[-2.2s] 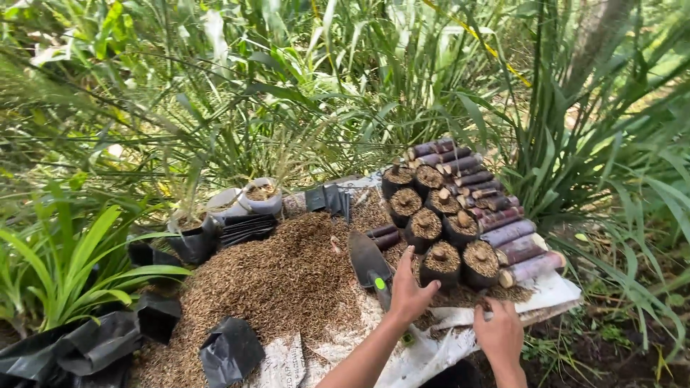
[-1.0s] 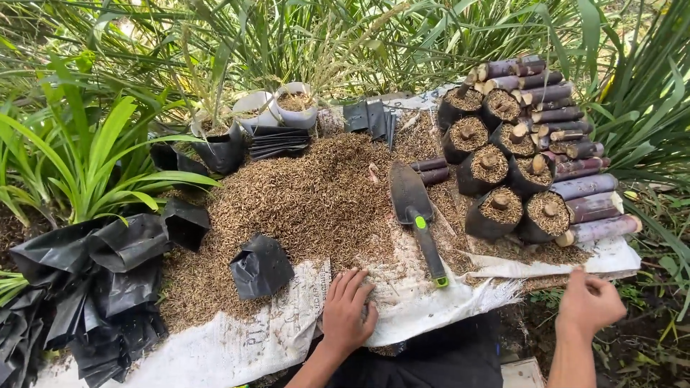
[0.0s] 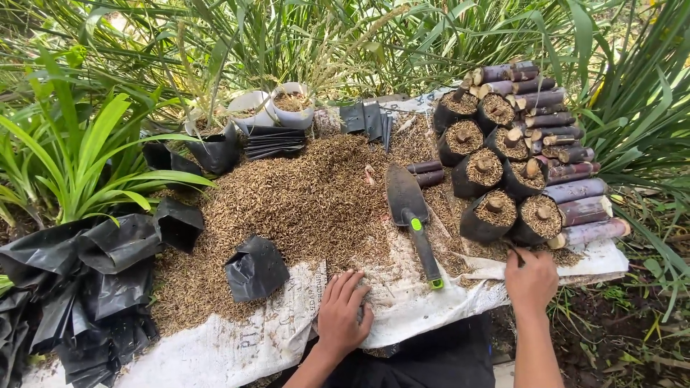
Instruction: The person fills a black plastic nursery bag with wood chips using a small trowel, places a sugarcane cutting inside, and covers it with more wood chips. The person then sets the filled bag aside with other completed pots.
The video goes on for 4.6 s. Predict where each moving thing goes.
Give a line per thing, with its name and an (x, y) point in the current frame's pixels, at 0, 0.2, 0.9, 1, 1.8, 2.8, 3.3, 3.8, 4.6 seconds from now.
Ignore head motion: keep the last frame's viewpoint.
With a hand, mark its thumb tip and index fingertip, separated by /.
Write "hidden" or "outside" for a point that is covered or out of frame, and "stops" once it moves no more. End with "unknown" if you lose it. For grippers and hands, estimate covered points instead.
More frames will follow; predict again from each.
garden trowel with black and green handle: (413, 218) (413, 218) (413, 218) (413, 218) (413, 218) (403, 216) (400, 218) (392, 203) (379, 175)
right hand: (513, 254)/(515, 251) (510, 254)/(511, 249) (528, 259)/(529, 256) (533, 266)/(538, 259) (531, 291)/(541, 282) (412, 255)/(423, 240) (415, 265)/(417, 237) (414, 252)/(402, 226) (411, 214)/(388, 195)

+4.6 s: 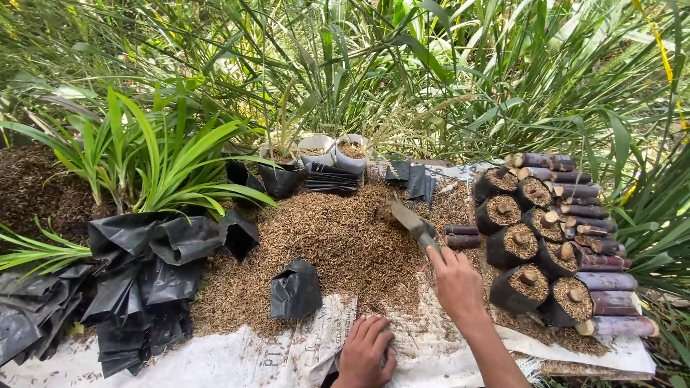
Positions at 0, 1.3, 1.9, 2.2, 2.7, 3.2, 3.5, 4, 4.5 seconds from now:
garden trowel with black and green handle: (420, 228) (429, 251) (426, 268) stops
bunch of flat folded black nursery bags: (411, 179) (411, 179) (411, 179) (411, 179) (404, 175) (408, 178) (413, 175) (431, 190) (429, 211)
left hand: (392, 352)/(393, 335) (394, 350)/(394, 336) (392, 353)/(392, 335) (399, 345)/(393, 338) (395, 326)/(393, 329) (403, 333)/(395, 333) (400, 336)/(392, 338) (394, 351)/(393, 334) (396, 352)/(394, 333)
right hand: (447, 270)/(429, 248) (452, 297)/(437, 274) (440, 278)/(440, 266) (416, 185)/(443, 180) (403, 171)/(436, 176) (411, 180)/(428, 180) (417, 180)/(430, 174) (433, 195)/(442, 194) (435, 225)/(444, 218)

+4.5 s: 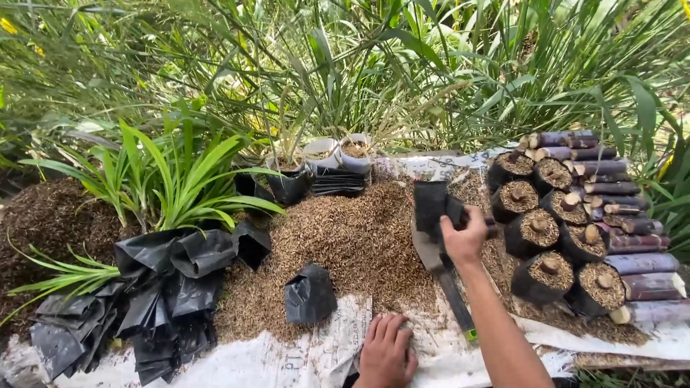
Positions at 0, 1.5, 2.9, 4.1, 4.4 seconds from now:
garden trowel with black and green handle: (439, 265) (439, 265) (439, 232) (417, 212) (415, 224)
bunch of flat folded black nursery bags: (437, 206) (448, 181) stops
right hand: (443, 219)/(452, 211) (441, 247)/(453, 245) (454, 260)/(452, 238) (427, 233)/(421, 212) (434, 249)/(423, 233)

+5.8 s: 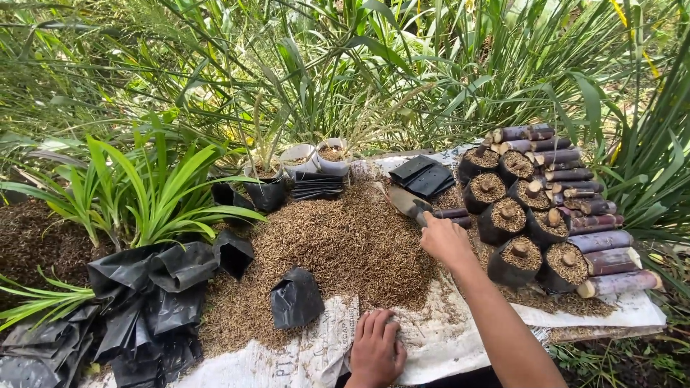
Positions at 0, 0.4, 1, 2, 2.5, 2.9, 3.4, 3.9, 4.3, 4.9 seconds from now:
garden trowel with black and green handle: (417, 210) (433, 245) (429, 271) (419, 279) (441, 254) stops
opened black plastic nursery bag: (295, 299) (295, 299) (295, 299) (295, 299) (295, 299) (295, 299) (297, 288) (375, 258) (405, 259) (405, 269)
left hand: (402, 345)/(397, 327) (402, 345)/(397, 326) (401, 344)/(397, 327) (400, 345)/(399, 326) (401, 344)/(398, 329) (388, 331)/(382, 308) (398, 344)/(396, 329) (396, 342)/(395, 327) (405, 323)/(395, 299) (400, 259)/(397, 257)
right hand: (428, 233)/(425, 213) (444, 268)/(443, 251) (434, 302)/(434, 283) (419, 316)/(430, 292) (445, 290)/(457, 269) (351, 316)/(356, 299) (307, 302)/(314, 308) (398, 264)/(397, 255) (435, 264)/(433, 257) (432, 279)/(433, 267)

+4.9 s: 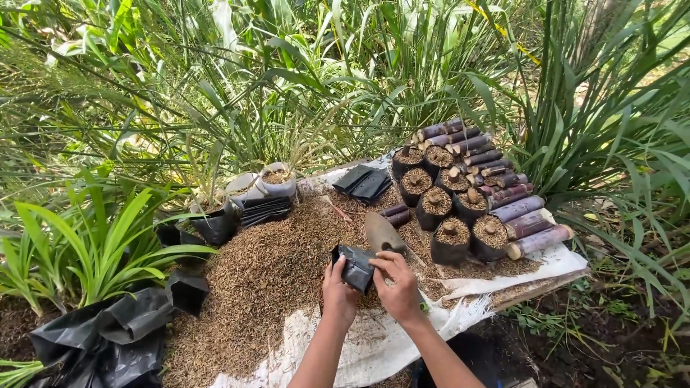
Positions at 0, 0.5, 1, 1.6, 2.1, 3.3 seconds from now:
opened black plastic nursery bag: (355, 267) (372, 253) (364, 249) (359, 256) (354, 260) (346, 260)
left hand: (345, 257)/(344, 257) (366, 245)/(356, 242) (338, 231)/(359, 230) (336, 236)/(351, 232) (335, 243)/(348, 243) (324, 243)/(348, 244)
right hand: (375, 269)/(372, 258) (375, 265)/(372, 251) (370, 262)/(368, 254) (367, 262)/(362, 255) (365, 267)/(358, 262) (363, 272)/(353, 275)

